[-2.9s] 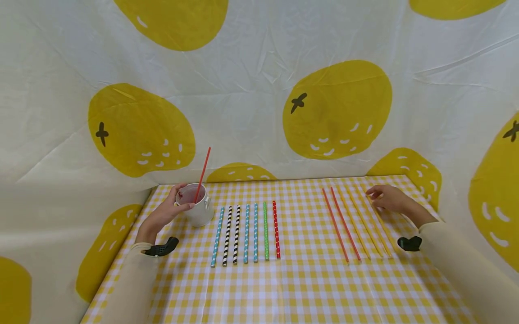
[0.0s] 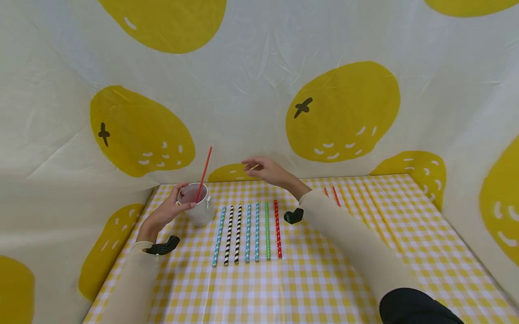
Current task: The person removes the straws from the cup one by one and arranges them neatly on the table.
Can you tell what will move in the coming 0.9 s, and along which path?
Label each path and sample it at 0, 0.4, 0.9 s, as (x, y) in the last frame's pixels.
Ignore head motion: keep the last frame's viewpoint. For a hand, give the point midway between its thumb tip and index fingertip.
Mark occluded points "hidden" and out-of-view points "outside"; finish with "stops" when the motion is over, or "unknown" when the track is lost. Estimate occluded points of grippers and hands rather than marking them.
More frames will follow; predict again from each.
right hand: (248, 169) (224, 171) (210, 173)

